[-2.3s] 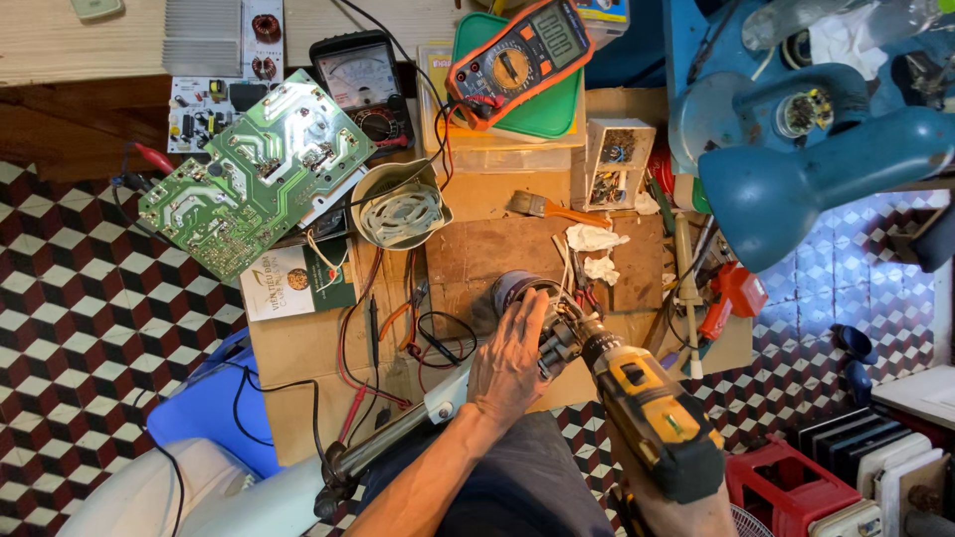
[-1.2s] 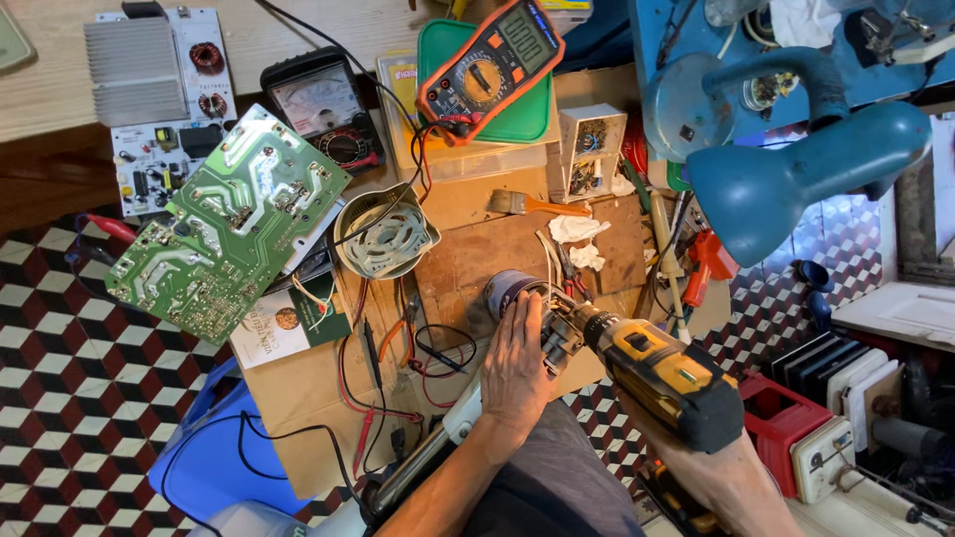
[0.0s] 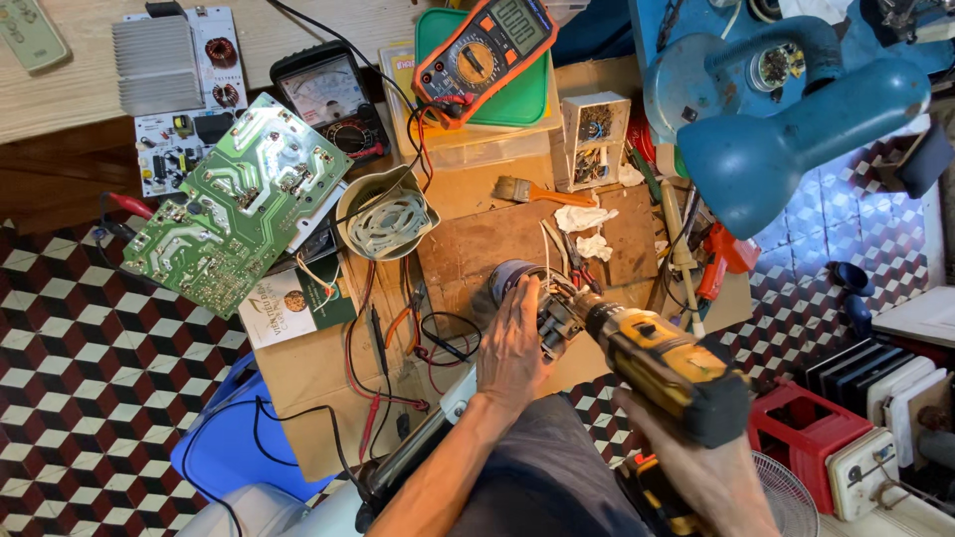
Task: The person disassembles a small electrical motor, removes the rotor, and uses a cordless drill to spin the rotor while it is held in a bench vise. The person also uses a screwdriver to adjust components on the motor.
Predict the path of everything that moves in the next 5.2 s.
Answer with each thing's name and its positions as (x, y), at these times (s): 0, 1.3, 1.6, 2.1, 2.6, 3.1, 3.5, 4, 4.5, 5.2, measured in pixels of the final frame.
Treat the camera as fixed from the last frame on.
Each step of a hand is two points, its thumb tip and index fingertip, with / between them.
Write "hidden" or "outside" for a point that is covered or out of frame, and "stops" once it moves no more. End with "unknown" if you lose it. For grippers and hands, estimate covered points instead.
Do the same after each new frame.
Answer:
yellow and black cordless drill: (664, 373) (640, 216) (660, 235) stops
electric fan motor on pale blue stand: (549, 316) (545, 304) (545, 304) (511, 285) (525, 283) (542, 294) hidden hidden hidden (526, 304)
left hand: (569, 343)/(528, 278) (523, 309)/(464, 284) (445, 165)/(433, 151) (474, 115)/(444, 60) (480, 62)/(457, 11) outside outside outside outside outside
right hand: (622, 405)/(633, 388) (630, 242)/(642, 223) (583, 270)/(587, 233) (505, 280)/(517, 227) (513, 272)/(531, 216) (520, 254)/(550, 171) (482, 240)/(504, 156) (474, 253)/(488, 182) (479, 250)/(496, 184) (505, 246)/(485, 225)

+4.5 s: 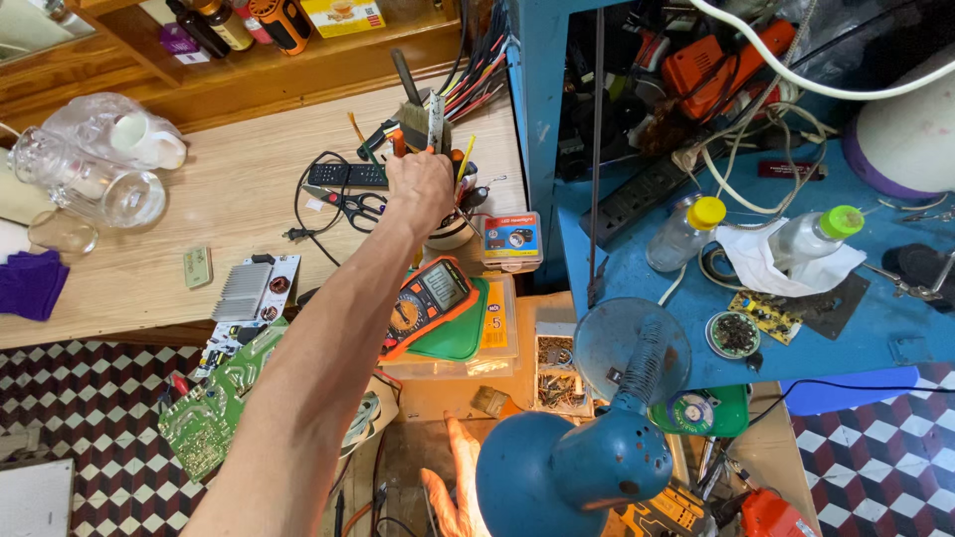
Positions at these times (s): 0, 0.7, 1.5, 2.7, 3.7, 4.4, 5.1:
orange-handled screwdriver: hidden (346, 221) outside outside outside outside outside
left hand: (446, 186)/(438, 181) (332, 258)/(300, 211) outside outside/(449, 517) outside/(449, 514) outside/(461, 507) outside/(462, 501)
right hand: (442, 474)/(465, 418) (446, 486)/(442, 456) outside outside outside outside outside

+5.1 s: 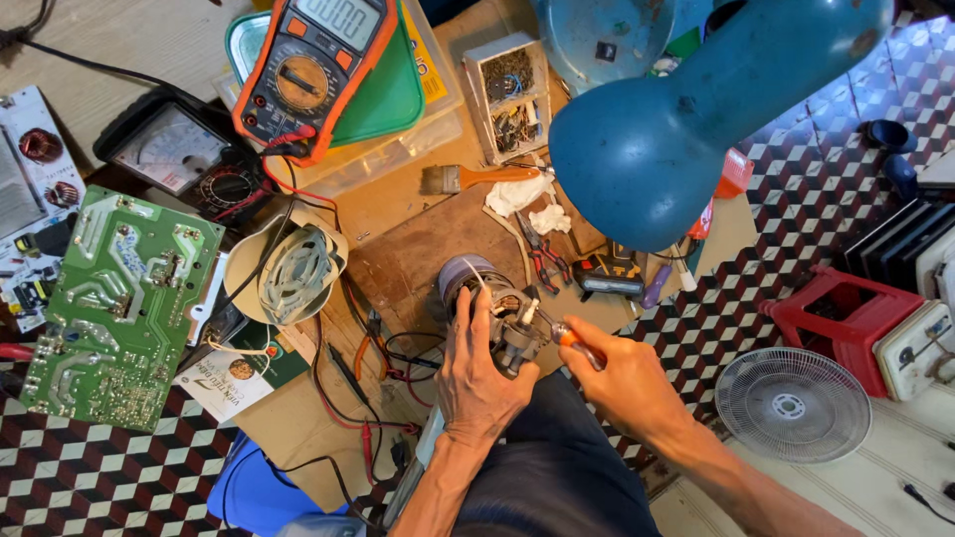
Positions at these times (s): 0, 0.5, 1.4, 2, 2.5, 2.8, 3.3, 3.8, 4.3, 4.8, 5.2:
orange-handled screwdriver: (573, 342) (581, 351) (562, 347) (556, 337) (553, 337) (541, 328) (540, 327) (547, 329) (549, 327) (554, 335) (531, 317)
electric fan motor on pale blue stand: (512, 330) (519, 341) (514, 349) (510, 345) (510, 347) (500, 348) (489, 348) (484, 343) (487, 339) (485, 334) (488, 342)
left hand: (525, 370)/(483, 294) (542, 371)/(490, 300) (542, 380)/(491, 307) (537, 379)/(488, 302) (535, 371)/(474, 306) (528, 365)/(470, 307) (531, 368)/(466, 308) (527, 370)/(463, 307) (532, 369)/(468, 304) stops
right hand: (568, 357)/(569, 326) (582, 366)/(584, 329) (546, 363)/(550, 324) (541, 354)/(546, 325) (539, 337)/(539, 319) (533, 334)/(540, 310) (530, 327)/(544, 307) (536, 331)/(548, 315) (531, 333)/(544, 312) (535, 341)/(546, 305) (559, 350)/(520, 305)

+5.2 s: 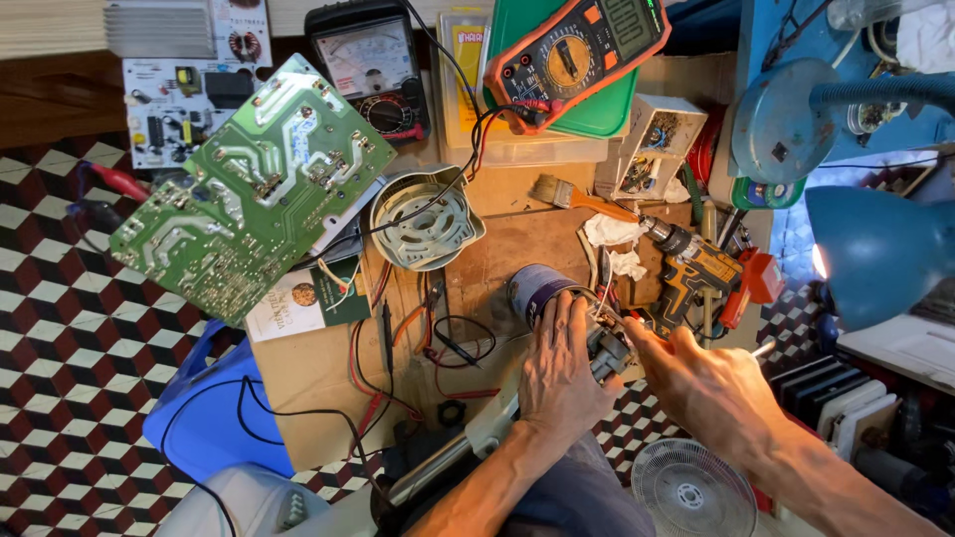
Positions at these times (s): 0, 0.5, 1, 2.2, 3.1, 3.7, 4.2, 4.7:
orange-handled screwdriver: (636, 330) (681, 356) (637, 392) (612, 384) (603, 362) (620, 373) (614, 372) (603, 362)
electric fan motor on pale blue stand: (597, 339) (595, 350) (588, 339) (585, 340) (575, 339) (580, 326) (581, 322) (580, 317)
left hand: (614, 377)/(575, 299) (592, 400)/(548, 328) (578, 381)/(559, 341) (585, 390)/(562, 360) (598, 379)/(548, 310) (597, 369)/(549, 297) (596, 363)/(546, 296) (594, 363)/(547, 290)
right hand: (655, 368)/(628, 316) (685, 379)/(685, 335) (621, 402)/(624, 377) (608, 388)/(620, 380) (597, 375)/(610, 349) (597, 381)/(606, 346) (595, 374)/(598, 350) (608, 380)/(592, 335)

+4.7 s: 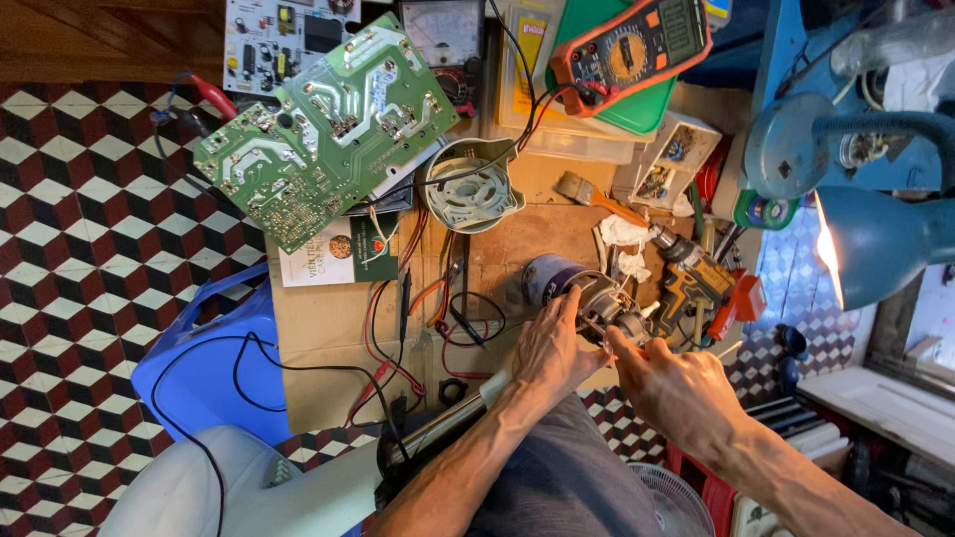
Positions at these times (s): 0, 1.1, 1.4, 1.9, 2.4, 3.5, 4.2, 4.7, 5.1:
orange-handled screwdriver: (624, 349) (684, 407) (683, 389) (670, 375) (663, 365) (657, 370) (641, 362) stops
electric fan motor on pale blue stand: (603, 309) (623, 333) (620, 321) (621, 329) (622, 333) (624, 322) (620, 324) (619, 322) (629, 318)
left hand: (612, 354)/(573, 281) (607, 356)/(586, 296) (591, 347)/(588, 306) (607, 344)/(585, 306) (610, 347)/(587, 306) (599, 340)/(586, 301) (576, 333)/(611, 287) stops
right hand: (627, 366)/(615, 323) (688, 426)/(688, 389) (679, 404)/(678, 368) (670, 391)/(659, 358) (664, 383)/(654, 353) (654, 388)/(639, 361) (643, 376)/(628, 363) (638, 377)/(627, 359) (635, 379)/(627, 364)

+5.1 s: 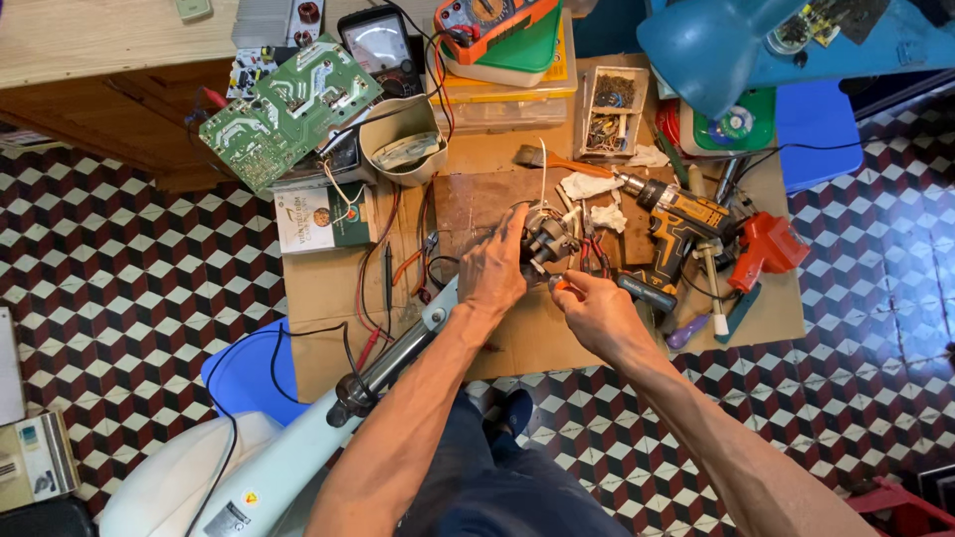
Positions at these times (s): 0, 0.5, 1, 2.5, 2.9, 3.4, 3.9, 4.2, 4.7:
orange-handled screwdriver: (563, 288) (561, 297) (554, 298) (472, 366) (486, 344) (481, 337) stops
electric fan motor on pale blue stand: (543, 240) (538, 245) (540, 249) (524, 247) stops
left hand: (510, 270)/(520, 207) (507, 272)/(516, 209) (513, 271)/(519, 209) (483, 381)/(481, 340) (478, 367)/(482, 342) (472, 356)/(480, 337) stops
right hand: (557, 295)/(559, 291) (555, 298)/(554, 291) (556, 307)/(556, 297) (487, 341)/(495, 340) (528, 301)/(512, 293) (517, 294)/(509, 284) (516, 291)/(503, 294) stops

